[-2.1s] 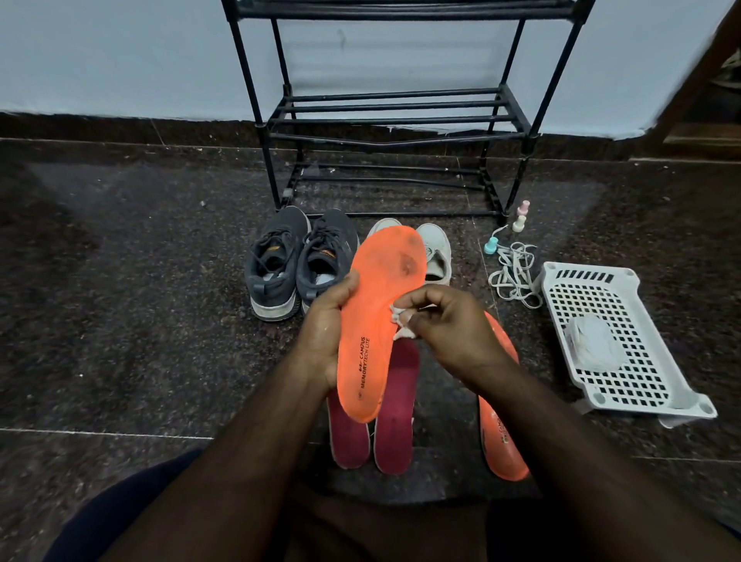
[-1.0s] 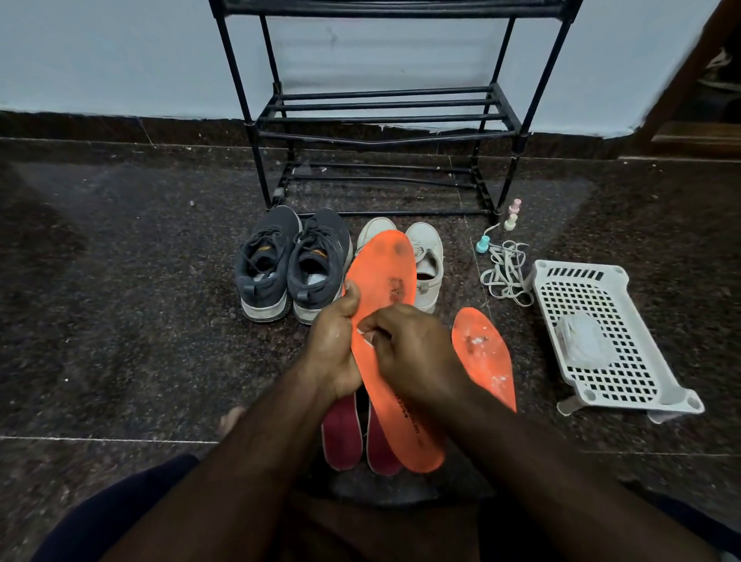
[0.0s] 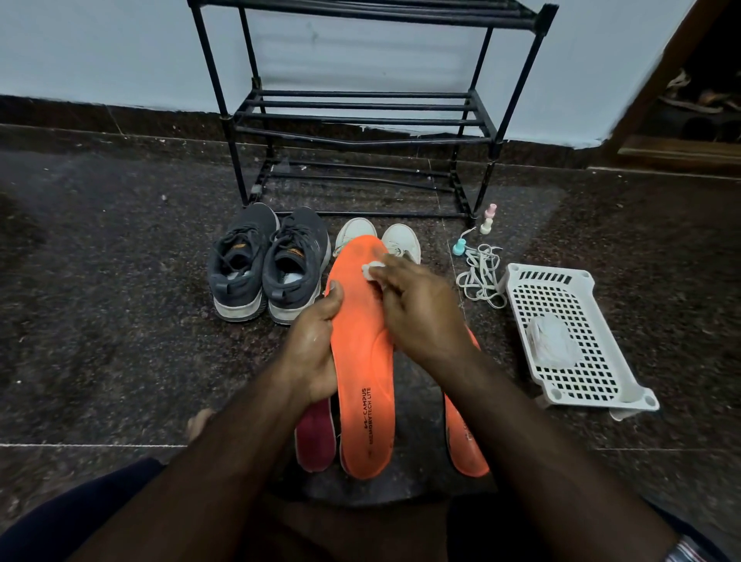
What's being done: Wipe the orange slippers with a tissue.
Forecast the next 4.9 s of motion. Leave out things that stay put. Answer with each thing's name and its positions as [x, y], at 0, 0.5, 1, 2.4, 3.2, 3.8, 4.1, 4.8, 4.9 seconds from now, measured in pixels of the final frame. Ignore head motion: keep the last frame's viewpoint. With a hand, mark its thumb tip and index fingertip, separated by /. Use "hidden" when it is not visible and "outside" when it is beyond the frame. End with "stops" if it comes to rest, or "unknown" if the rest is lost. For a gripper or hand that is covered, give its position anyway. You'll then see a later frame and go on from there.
orange insole with a dark stain: [362, 353] [365, 359] [358, 366] [331, 325] [341, 305] [336, 302] [342, 298] [334, 303] [336, 304]
crumpled white tissue: [373, 271] [379, 284] [362, 308] [360, 332] [329, 341] [327, 353] [332, 337] [339, 365] [342, 325]
left hand: [340, 282]/[384, 289] [344, 287]/[382, 296] [340, 285]/[377, 298] [291, 260]/[344, 273] [317, 275]/[368, 301] [312, 275]/[364, 292] [322, 280]/[368, 291] [311, 281]/[356, 290] [315, 286]/[365, 293]
right hand: [389, 287]/[372, 268] [388, 291]/[378, 277] [363, 307]/[357, 298] [368, 324]/[363, 318] [336, 352]/[328, 346] [330, 347]/[325, 348] [335, 336]/[330, 336] [339, 358]/[330, 359] [348, 322]/[342, 318]

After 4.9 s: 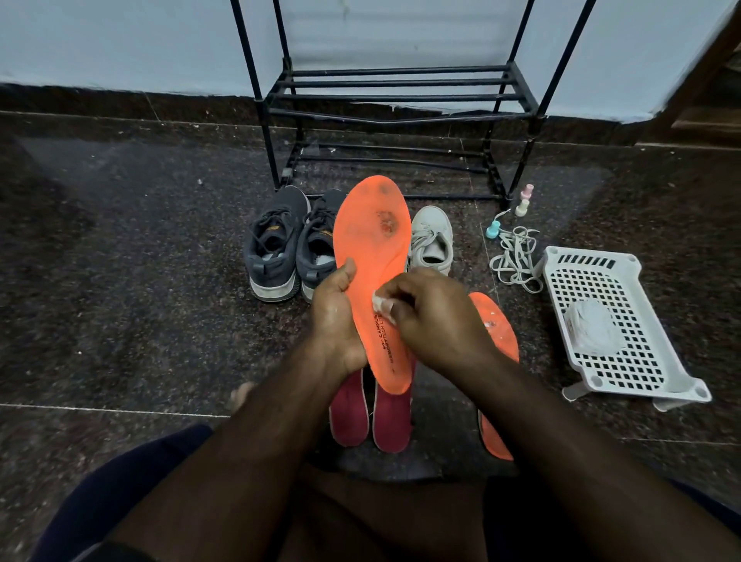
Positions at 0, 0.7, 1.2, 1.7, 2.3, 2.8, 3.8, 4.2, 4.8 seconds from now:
orange insole with a dark stain: [373, 284] [369, 281] [365, 275] [361, 280] [406, 323] [458, 379] [431, 391] stops
crumpled white tissue: [380, 305] [415, 280] [382, 311] [367, 329] [437, 308] [480, 362] [460, 365] [379, 344] [378, 345]
left hand: [351, 266]/[402, 273] [345, 256]/[390, 263] [339, 259]/[386, 265] [336, 262]/[384, 273] [390, 290]/[407, 291] [393, 386]/[395, 337] [377, 402]/[368, 358] [372, 397]/[381, 368] [369, 392]/[381, 370]
right hand: [386, 302]/[379, 297] [420, 280]/[413, 268] [392, 312]/[378, 303] [373, 325]/[358, 322] [433, 290]/[436, 293] [467, 356]/[476, 336] [449, 352]/[456, 360] [383, 347]/[379, 342] [384, 343]/[378, 340]

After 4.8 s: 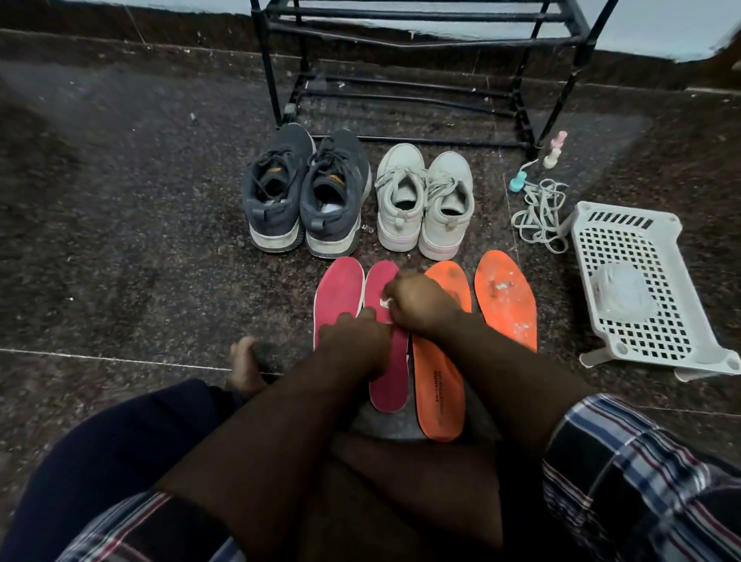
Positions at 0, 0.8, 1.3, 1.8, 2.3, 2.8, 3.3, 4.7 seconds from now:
orange insole with white smears: [509, 315] [509, 315] [509, 315] [509, 335] [480, 308] [461, 306] [427, 327] [421, 332]
crumpled white tissue: [387, 302] [506, 292] [519, 312] [522, 310] [527, 267] [512, 265] [469, 211] [428, 241]
left hand: [376, 351]/[390, 329] [427, 337]/[424, 323] [511, 338]/[496, 333] [505, 297]/[506, 306] [468, 269]/[481, 275] [452, 208]/[508, 247] [419, 226]/[481, 261] [415, 239]/[466, 261]
right hand: [394, 301]/[386, 297] [514, 298]/[514, 280] [528, 314]/[520, 304] [527, 309]/[519, 297] [535, 267]/[531, 249] [518, 264]/[512, 246] [467, 219]/[475, 190] [435, 254]/[422, 241]

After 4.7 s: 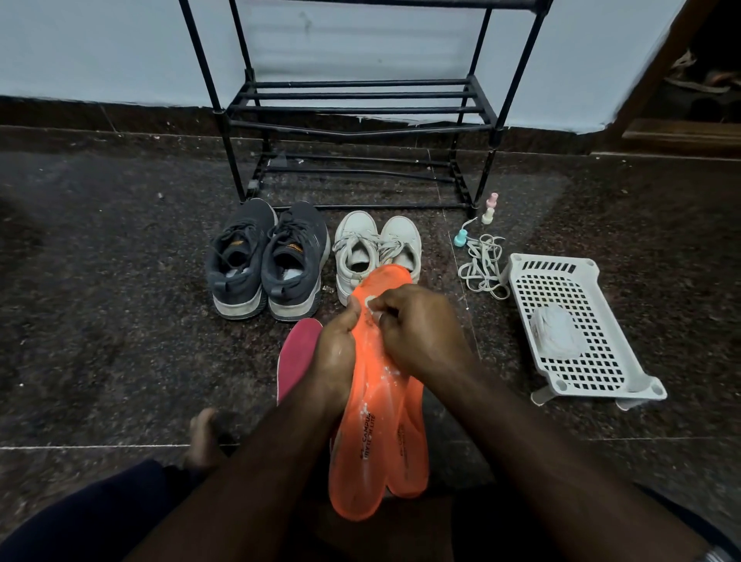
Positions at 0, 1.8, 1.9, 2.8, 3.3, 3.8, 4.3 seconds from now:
orange insole with white smears: [374, 388] hidden [374, 386] [388, 368] [374, 342] [374, 338] [372, 345]
crumpled white tissue: [373, 304] [370, 306] [380, 293] [383, 279] [369, 277] [377, 275] [356, 299]
right hand: [380, 314]/[368, 303] [379, 314]/[368, 303] [395, 303]/[384, 294] [396, 280]/[385, 270] [381, 285]/[372, 274] [385, 280]/[380, 269] [372, 303]/[363, 294]

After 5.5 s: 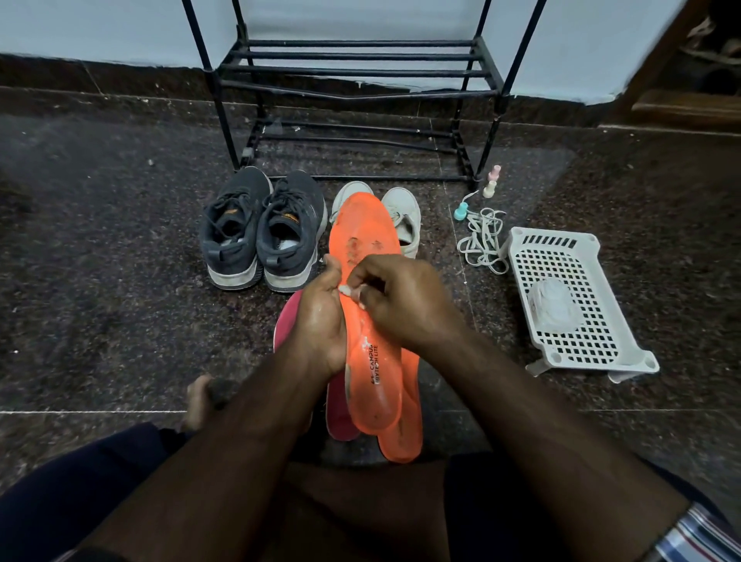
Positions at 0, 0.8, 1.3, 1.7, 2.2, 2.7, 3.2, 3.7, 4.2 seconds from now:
crumpled white tissue: [348, 291] [369, 252] [374, 261] [372, 261] [375, 265] [389, 247] [407, 238] [360, 277] [356, 288]
left hand: [334, 256]/[389, 270] [342, 258]/[398, 263] [340, 256]/[397, 262] [335, 251]/[395, 259] [335, 252]/[396, 260] [335, 243]/[397, 251] [348, 243]/[405, 253] [347, 251]/[400, 265] [345, 256]/[397, 268]
right hand: [366, 288]/[356, 283] [386, 259]/[375, 247] [389, 265]/[371, 248] [387, 266]/[368, 256] [392, 269]/[372, 257] [389, 249]/[384, 220] [400, 242]/[400, 229] [380, 279]/[359, 269] [378, 294]/[356, 286]

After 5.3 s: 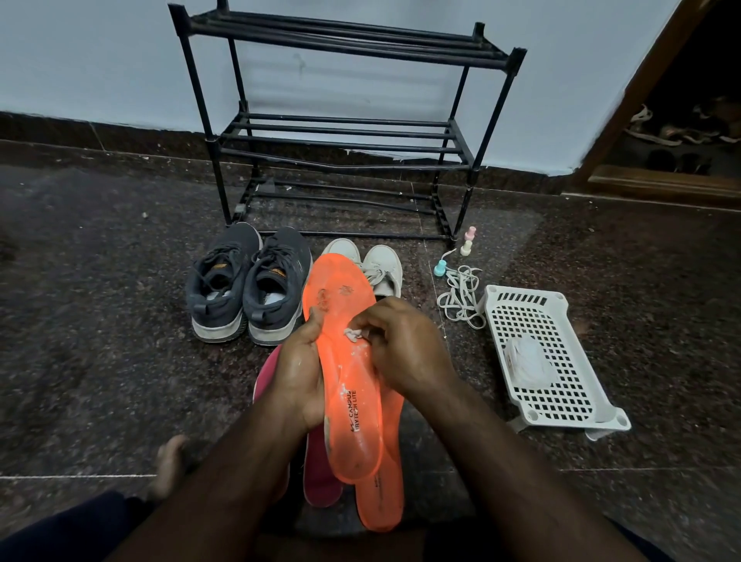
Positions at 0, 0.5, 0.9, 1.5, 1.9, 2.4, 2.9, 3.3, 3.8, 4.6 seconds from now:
orange insole with white smears: [347, 366] [353, 354] [348, 358] [342, 356] [338, 355] [345, 357] [342, 348] [341, 345] [346, 347] [350, 351]
crumpled white tissue: [353, 334] [350, 337] [351, 343] [340, 368] [336, 364] [365, 336] [340, 361] [339, 354] [333, 358] [333, 357]
right hand: [370, 334]/[349, 325] [363, 337]/[345, 328] [370, 347]/[347, 340] [363, 360]/[337, 357] [349, 364]/[330, 359] [373, 327]/[360, 309] [351, 369]/[332, 358] [351, 362]/[336, 354] [336, 359]/[324, 354] [338, 350]/[329, 345]

